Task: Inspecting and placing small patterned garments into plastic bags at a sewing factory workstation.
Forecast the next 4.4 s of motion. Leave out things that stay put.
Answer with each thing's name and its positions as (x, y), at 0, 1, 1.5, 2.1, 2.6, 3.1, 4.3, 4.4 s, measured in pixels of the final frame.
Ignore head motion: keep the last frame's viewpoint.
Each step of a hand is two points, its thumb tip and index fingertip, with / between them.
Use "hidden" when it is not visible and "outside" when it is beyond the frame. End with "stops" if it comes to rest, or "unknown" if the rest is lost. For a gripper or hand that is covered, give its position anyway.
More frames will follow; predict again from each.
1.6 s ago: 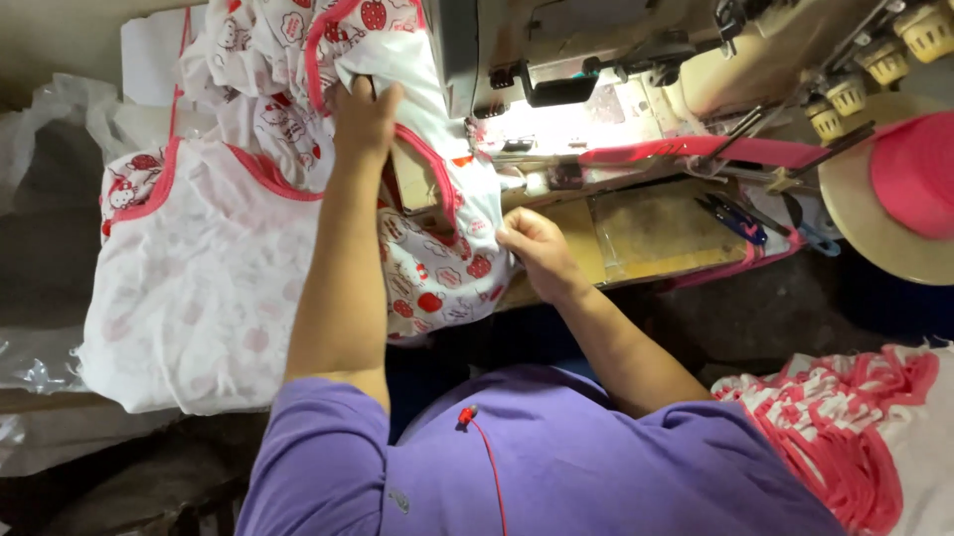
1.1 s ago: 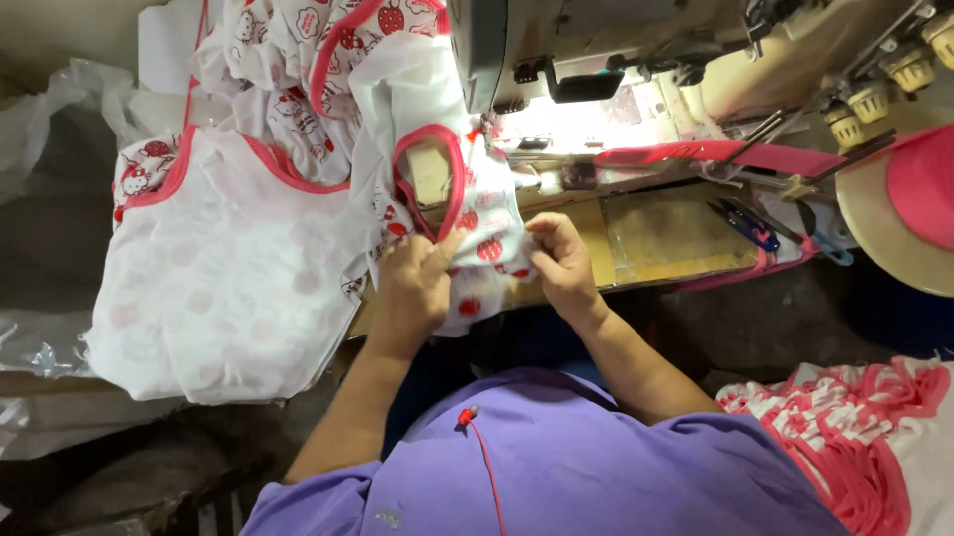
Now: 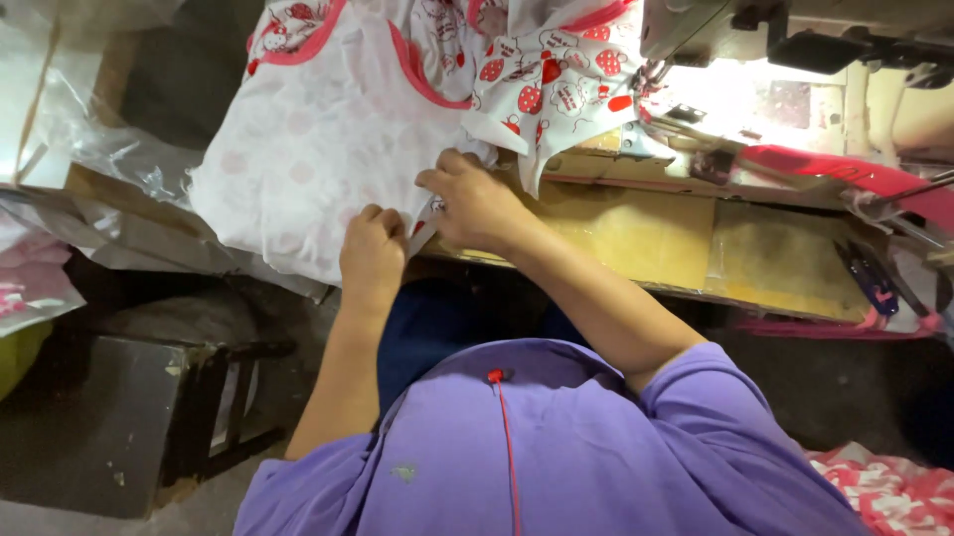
white strawberry-print top with pink trim: (328, 149) (545, 202) (593, 177) (578, 154) (583, 124) (541, 99) (556, 31) (556, 31)
white strawberry-print top with pink trim: hidden (314, 163) (314, 163) (314, 163) (314, 163) (314, 163) (519, 196) (522, 205)
left hand: (391, 236)/(395, 236) (636, 139)/(642, 102) (551, 149)/(528, 128) (561, 85)/(548, 40) (531, 154)/(564, 148) (467, 117)/(476, 95) (607, 174)/(609, 144) (611, 169)/(613, 130)
right hand: (434, 206)/(423, 181) (654, 228)/(659, 230) (634, 274)/(637, 284) (621, 232)/(617, 220) (643, 193)/(646, 168) (602, 172)/(612, 136) (637, 252)/(627, 252) (643, 259)/(638, 261)

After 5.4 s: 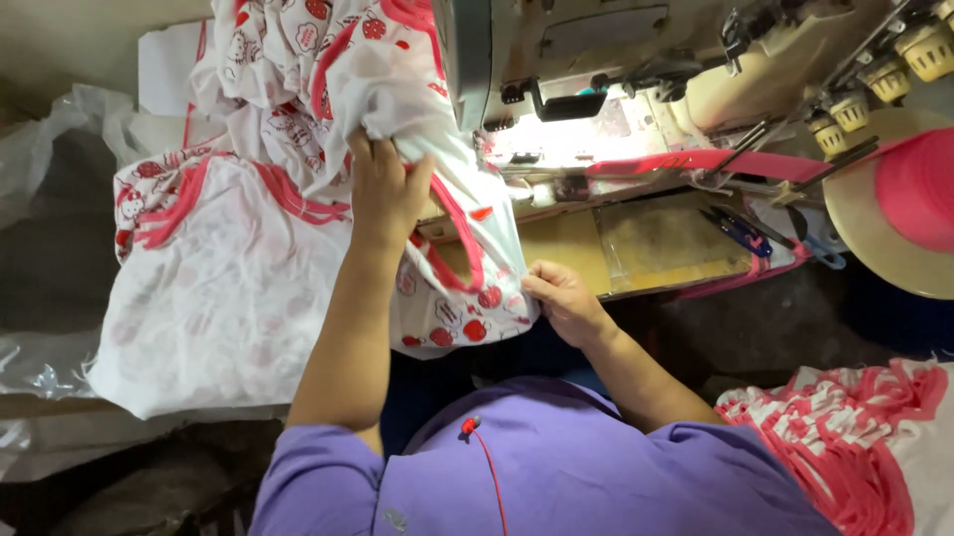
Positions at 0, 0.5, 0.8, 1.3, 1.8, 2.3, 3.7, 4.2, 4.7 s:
white strawberry-print top with pink trim: (440, 216) (437, 193) (430, 201) (412, 144) (371, 158) (381, 128) (381, 128) hidden hidden
white strawberry-print top with pink trim: (224, 290) (224, 290) (224, 290) (224, 290) (224, 290) (205, 295) (444, 249) (441, 215) (421, 221)
left hand: (424, 153)/(387, 115) (461, 267)/(433, 214) (436, 298)/(464, 257) (403, 161)/(421, 161) (320, 289)/(315, 258) (313, 353)/(313, 349) (446, 258)/(450, 241) (407, 131)/(371, 110) (456, 302)/(467, 245)
right hand: (520, 280)/(528, 291) (517, 257)/(527, 253) (512, 262)/(514, 227) (502, 205)/(493, 190) (401, 227)/(398, 207) (351, 308)/(332, 298) (539, 264)/(541, 268) (521, 275)/(526, 287) (504, 267)/(512, 259)

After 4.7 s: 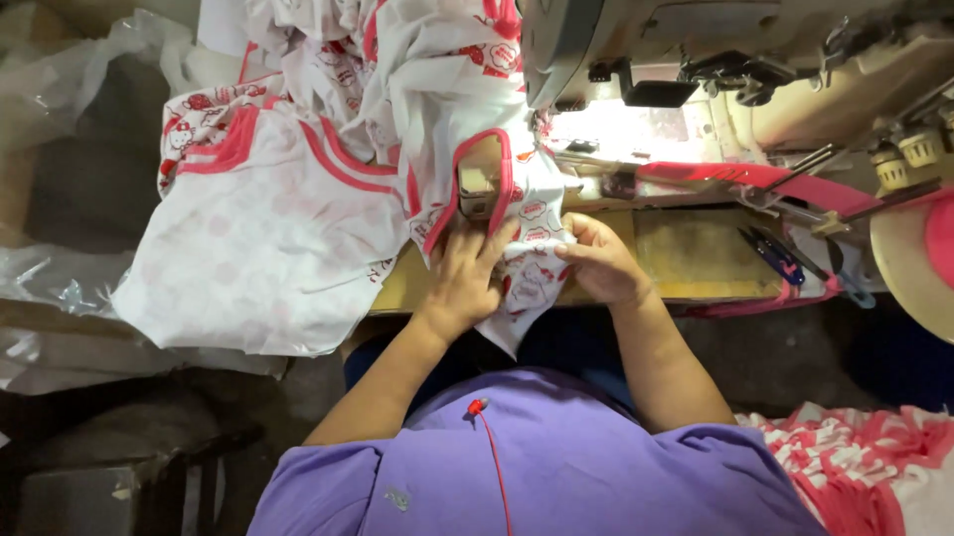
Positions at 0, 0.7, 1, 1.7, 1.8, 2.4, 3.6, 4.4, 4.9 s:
white strawberry-print top with pink trim: (477, 186) (483, 149) (458, 97) (447, 110) (447, 110) (447, 110) hidden hidden hidden
white strawberry-print top with pink trim: (261, 238) (261, 238) (261, 238) (242, 248) (243, 247) (435, 271) (496, 183) (495, 176) (471, 99)
left hand: (491, 276)/(514, 219) (452, 186)/(484, 176) (459, 108)/(482, 91) (322, 327)/(323, 324) (313, 333)/(301, 341) (517, 205)/(532, 187) (452, 114)/(435, 91) (473, 235)/(498, 216) (434, 74)/(410, 78)
right hand: (548, 246)/(557, 239) (564, 216)/(560, 192) (546, 184)/(548, 160) (367, 287)/(355, 255) (368, 279)/(358, 248) (524, 267)/(516, 253) (555, 269)/(555, 279) (563, 238)/(567, 207) (557, 197)/(555, 167)

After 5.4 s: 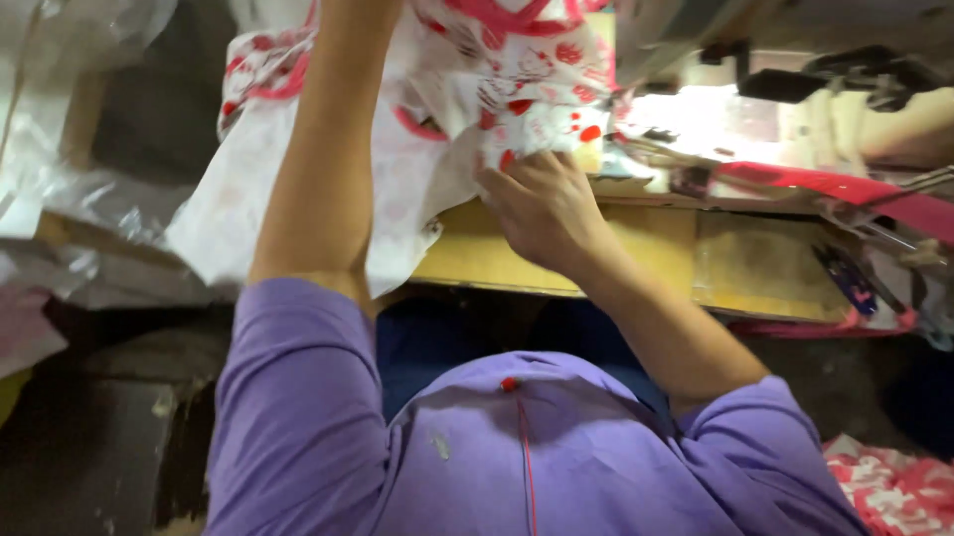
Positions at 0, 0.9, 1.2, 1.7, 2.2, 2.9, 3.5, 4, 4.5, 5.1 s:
white strawberry-print top with pink trim: (514, 74) (541, 36) (541, 36) (541, 36) (541, 36) hidden hidden hidden hidden hidden
white strawberry-print top with pink trim: (261, 186) (327, 167) (475, 254) (546, 225) (565, 191) (570, 165) (546, 97) (539, 90) stops
white strawberry-print top with pink trim: hidden hidden (307, 187) (307, 187) (307, 187) (307, 187) (307, 187) (297, 194) (269, 220) (524, 242)
right hand: (489, 193)/(484, 178) (435, 184)/(417, 161) (578, 248)/(573, 227) (629, 247)/(628, 249) (610, 276)/(607, 287) (616, 259)/(625, 227) (614, 182)/(620, 155) (429, 232)/(420, 216) (482, 237)/(471, 222) (638, 258)/(638, 259)

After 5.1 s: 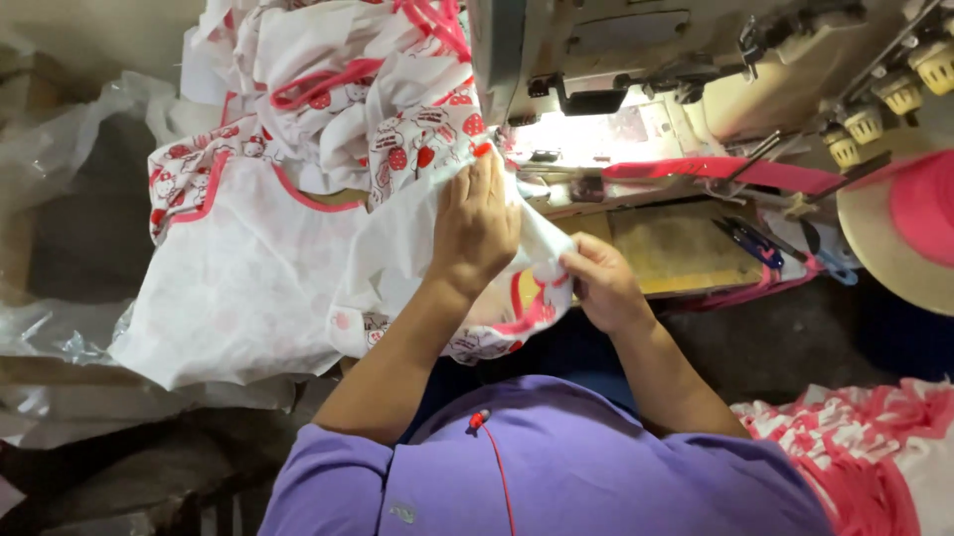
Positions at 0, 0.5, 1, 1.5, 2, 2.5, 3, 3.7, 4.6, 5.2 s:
white strawberry-print top with pink trim: (440, 268) (471, 248) (457, 222) (453, 199) (421, 136) (399, 142) stops
white strawberry-print top with pink trim: (238, 283) (238, 283) (238, 283) (238, 283) (238, 283) (217, 295) (216, 283) (429, 258) (477, 249) (449, 231)
left hand: (511, 192)/(498, 156) (419, 256)/(410, 225) (407, 118)/(395, 98) (442, 274)/(473, 235) (407, 144)/(424, 108) (364, 340)/(350, 331) (261, 343)/(267, 340) (489, 213)/(496, 184) (515, 341)/(506, 328) (441, 236)/(440, 201)
right hand: (562, 260)/(562, 261) (562, 295)/(568, 299) (522, 251)/(527, 260) (540, 256)/(538, 223) (510, 195)/(509, 179) (369, 274)/(353, 271) (330, 244)/(312, 234) (541, 271)/(531, 263) (533, 261)/(534, 245) (541, 281)/(539, 280)

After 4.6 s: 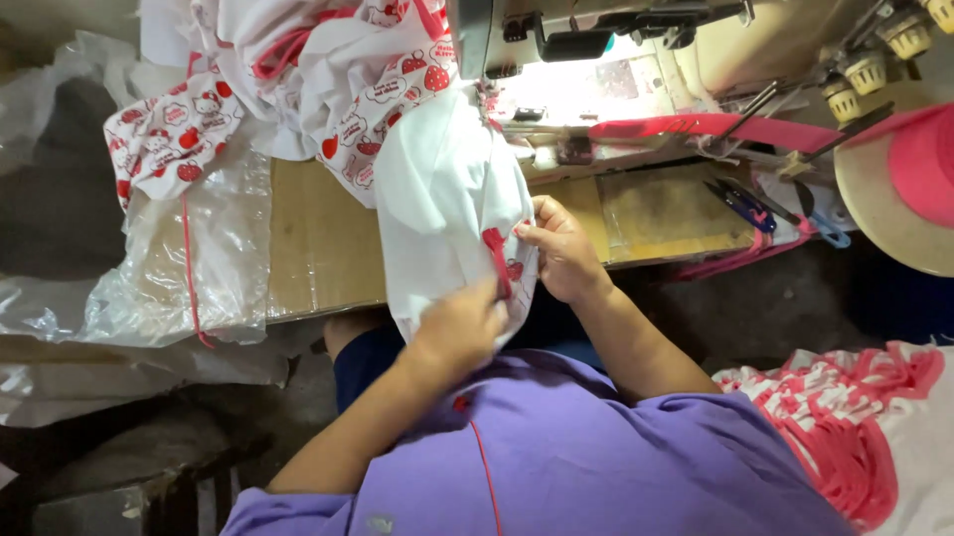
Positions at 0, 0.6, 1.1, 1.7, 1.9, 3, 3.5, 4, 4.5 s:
white strawberry-print top with pink trim: (455, 216) (422, 196) (424, 198) (423, 212) (423, 214) (428, 231) (435, 232) (422, 181) (407, 172)
left hand: (501, 312)/(491, 299) (421, 204)/(419, 167) (457, 230)/(462, 203) (484, 225)/(484, 195) (487, 220)/(487, 148) (459, 247)/(476, 181) (459, 211)/(456, 164) (419, 112)/(426, 74) (427, 265)/(447, 240)
right hand: (518, 229)/(519, 213) (526, 250)/(523, 249) (508, 233)/(512, 223) (502, 208)/(498, 198) (495, 240)/(486, 228) (502, 245)/(500, 245) (539, 279)/(542, 282) (508, 199)/(516, 203) (520, 220)/(516, 199)

